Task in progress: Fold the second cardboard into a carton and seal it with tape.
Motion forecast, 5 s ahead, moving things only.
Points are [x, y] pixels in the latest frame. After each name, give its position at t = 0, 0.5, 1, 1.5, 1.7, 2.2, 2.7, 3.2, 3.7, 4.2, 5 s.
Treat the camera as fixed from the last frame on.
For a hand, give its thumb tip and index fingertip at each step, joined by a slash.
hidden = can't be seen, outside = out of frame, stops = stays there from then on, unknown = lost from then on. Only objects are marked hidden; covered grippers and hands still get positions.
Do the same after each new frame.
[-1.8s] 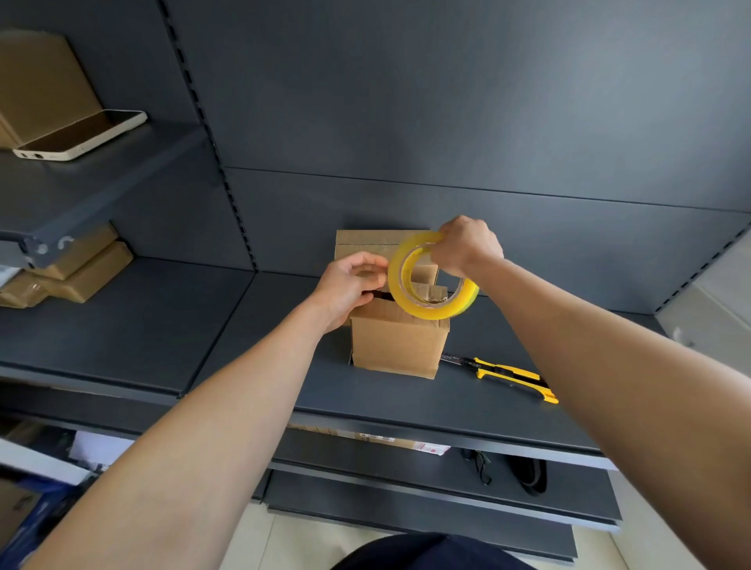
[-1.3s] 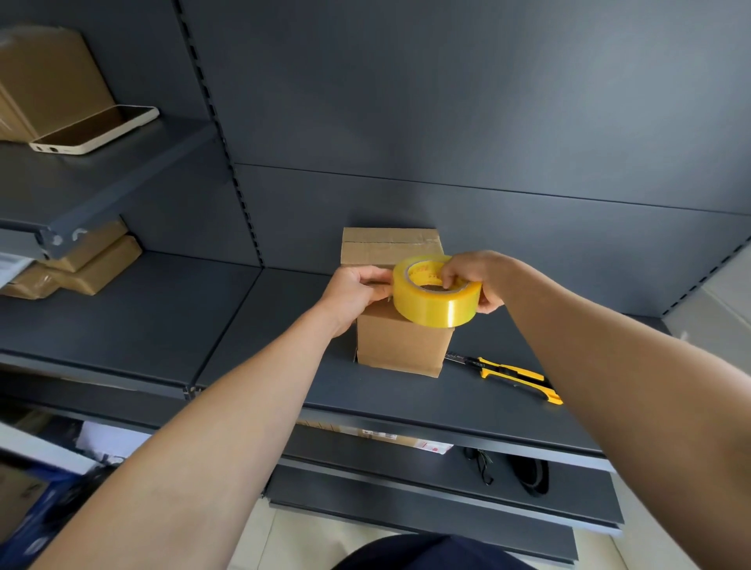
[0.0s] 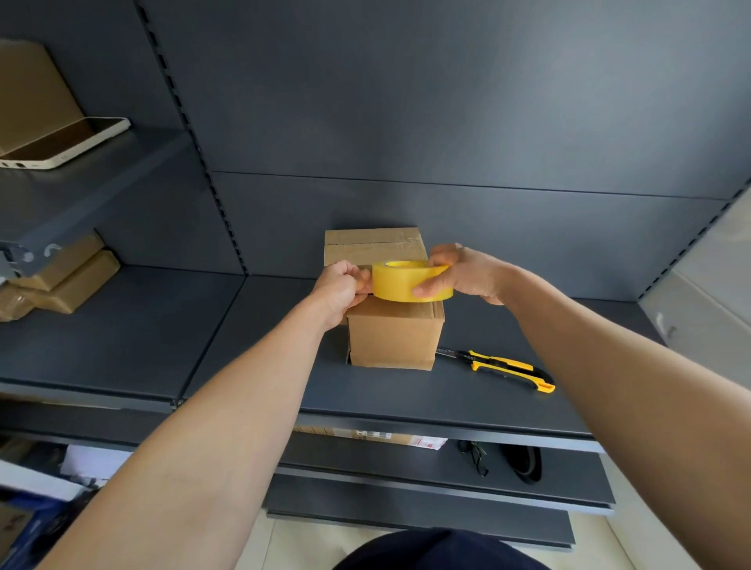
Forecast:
yellow packing tape roll: [412, 281] [451, 269] [446, 277] [424, 281] [415, 284] [410, 284] [409, 284] [408, 283] [416, 276] [431, 276] [511, 288]
small brown cardboard carton: [394, 327] [394, 327] [390, 323] [385, 322] [385, 323] [385, 323] [388, 322] [388, 322] [392, 323] [397, 328] [414, 325]
left hand: [366, 274]/[364, 277] [357, 275]/[359, 275] [352, 284]/[355, 286] [334, 297]/[336, 286] [324, 303]/[329, 291] [319, 307]/[322, 309] [327, 317]/[336, 315] [345, 277]/[336, 296] [351, 281]/[340, 299] [352, 282]/[343, 301] [367, 282]/[363, 302]
right hand: [409, 294]/[415, 274] [399, 258]/[434, 240] [390, 262]/[423, 256] [368, 270]/[398, 256] [361, 276]/[385, 254] [359, 279]/[379, 259] [362, 278]/[383, 260] [362, 276]/[381, 259] [367, 264]/[395, 252] [388, 260]/[416, 254] [449, 281]/[474, 262]

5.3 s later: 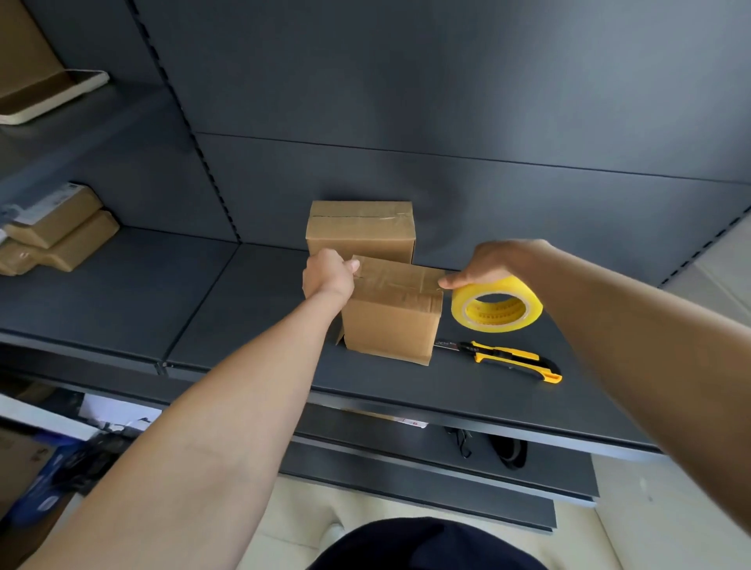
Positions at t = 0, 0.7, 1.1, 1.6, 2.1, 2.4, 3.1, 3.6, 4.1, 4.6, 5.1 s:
yellow packing tape roll: [496, 302] [479, 318] [475, 331] [461, 341] [448, 346] [453, 354] [427, 362] [412, 366] [411, 371] [403, 375] [392, 371]
small brown cardboard carton: [392, 309] [392, 309] [393, 311] [387, 313] [378, 318] [376, 319] [369, 310] [359, 301] [346, 298] stops
yellow and black utility knife: [505, 357] [505, 357] [505, 357] [505, 357] [505, 357] [505, 357] [505, 357] [505, 357] [505, 357] [486, 352] [467, 346]
left hand: [349, 259]/[338, 275] [347, 260]/[336, 274] [367, 261]/[354, 278] [363, 261]/[332, 258] [425, 302]/[373, 256] [422, 302]/[380, 264] [411, 310]/[378, 271] [387, 303]/[373, 286] [394, 332]/[381, 339] [391, 332]/[376, 345] [375, 337]/[361, 342]
right hand: [435, 283]/[474, 267] [441, 297]/[469, 301] [435, 310]/[459, 313] [425, 327]/[437, 328] [416, 332]/[421, 336] [404, 327]/[421, 338] [399, 338]/[399, 346] [400, 364]/[394, 356] [412, 372]/[389, 365] [397, 362]/[392, 363] [485, 347]/[469, 345]

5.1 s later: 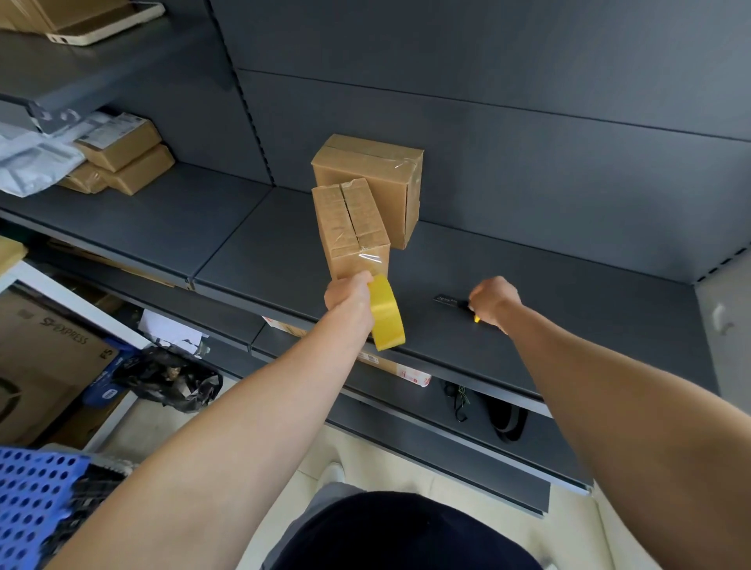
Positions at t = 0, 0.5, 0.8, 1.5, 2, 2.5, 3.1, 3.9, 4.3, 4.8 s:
yellow packing tape roll: [385, 311] [377, 312] [372, 310] [351, 317] [345, 313] [345, 312] [348, 335] [446, 309] [487, 320] [500, 347]
yellow and black utility knife: [475, 310] [483, 309] [452, 270] [347, 272] [353, 262] [352, 256] [400, 282] [538, 313] stops
left hand: [372, 276]/[360, 281] [367, 272]/[356, 279] [365, 271]/[351, 276] [357, 275]/[339, 283] [356, 272]/[336, 281] [353, 272]/[333, 281] [359, 295]/[350, 299] [440, 273]/[439, 275] [481, 282]/[482, 282] [475, 322]/[473, 321]
right hand: [483, 305]/[469, 303] [490, 318]/[488, 305] [450, 280]/[456, 266] [386, 279]/[383, 268] [397, 279]/[383, 264] [408, 284]/[383, 260] [439, 307]/[422, 284] [487, 303]/[475, 283] [501, 299]/[505, 307] [513, 327]/[529, 321]

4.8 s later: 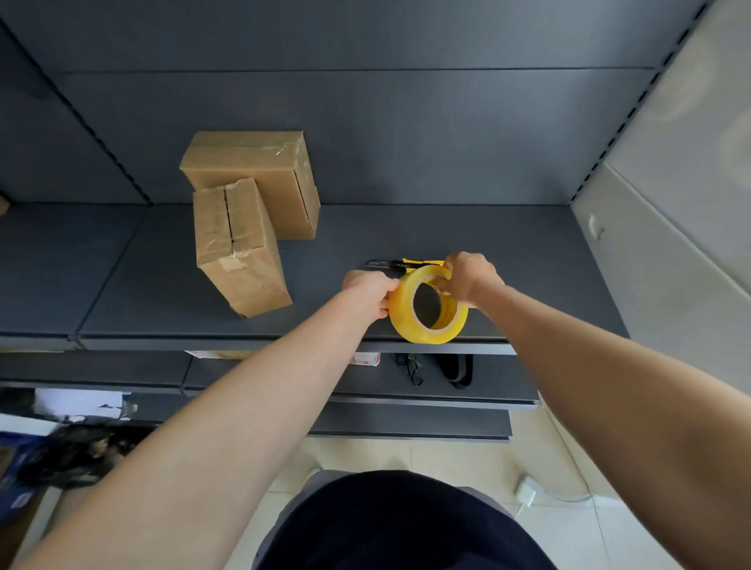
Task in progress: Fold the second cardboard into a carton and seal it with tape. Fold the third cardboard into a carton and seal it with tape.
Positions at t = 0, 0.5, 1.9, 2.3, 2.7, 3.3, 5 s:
yellow packing tape roll: [428, 306] [422, 305] hidden [388, 317] stops
small brown cardboard carton: [239, 246] [239, 246] [238, 227] [225, 226] [190, 230] [180, 225] [180, 225]
larger taped brown carton: [256, 175] [256, 175] [256, 175] [244, 162] [202, 163] [209, 159] [209, 159]
left hand: [400, 289]/[398, 289] [355, 277]/[359, 275] [215, 222]/[210, 218] [183, 215]/[179, 217] [135, 219]/[134, 220] outside outside
right hand: [436, 283]/[448, 274] [446, 285]/[441, 278] [274, 197]/[294, 197] [267, 190]/[261, 184] [228, 191]/[223, 184] outside outside

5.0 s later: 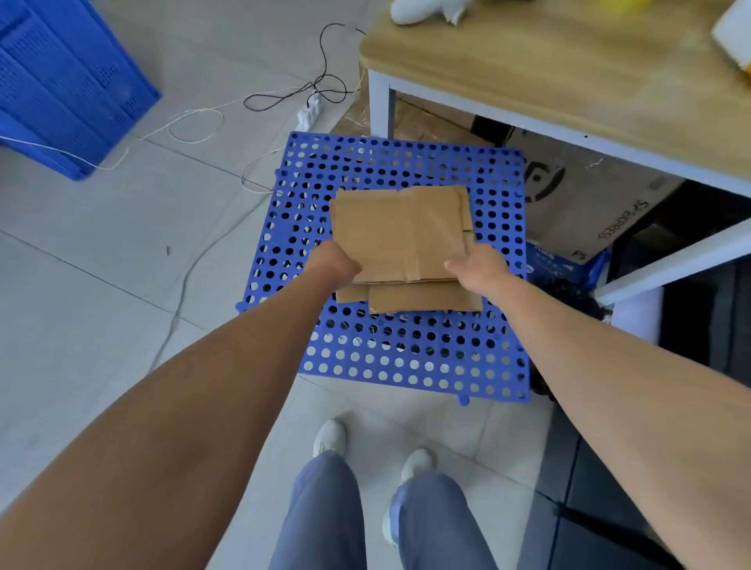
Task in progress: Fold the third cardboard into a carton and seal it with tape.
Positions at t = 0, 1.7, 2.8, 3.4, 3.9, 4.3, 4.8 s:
left hand: [358, 264]/[346, 268] outside unknown
right hand: [446, 259]/[467, 258] outside unknown

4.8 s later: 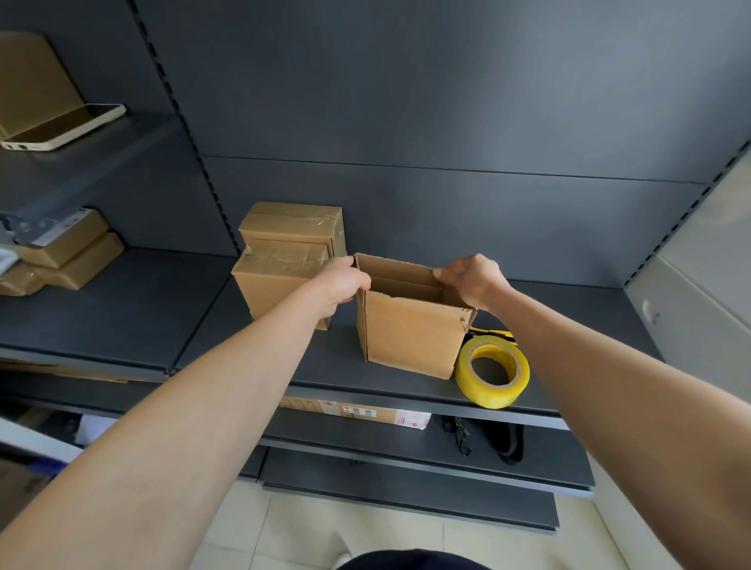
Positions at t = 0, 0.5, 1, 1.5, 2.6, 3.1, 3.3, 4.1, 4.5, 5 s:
brown cardboard carton with torn flap: [413, 317] [415, 311] [414, 307] [413, 308] [412, 307] [415, 308] [413, 306] [409, 305] [402, 304] [399, 306]
left hand: [365, 287]/[358, 260] [370, 289]/[366, 256] [372, 280]/[372, 255] [369, 292]/[378, 257] [384, 282]/[384, 280] [382, 283]/[390, 277] [382, 283]/[390, 277] [377, 289]/[391, 274] [375, 285]/[387, 255] [387, 287]/[387, 257]
right hand: [435, 266]/[444, 272] [449, 256]/[459, 276] [451, 251]/[457, 276] [453, 251]/[456, 274] [461, 265]/[457, 279] [446, 253]/[460, 272] [449, 248]/[463, 271] [444, 246]/[455, 270] [455, 262]/[445, 276] [440, 276]/[439, 276]

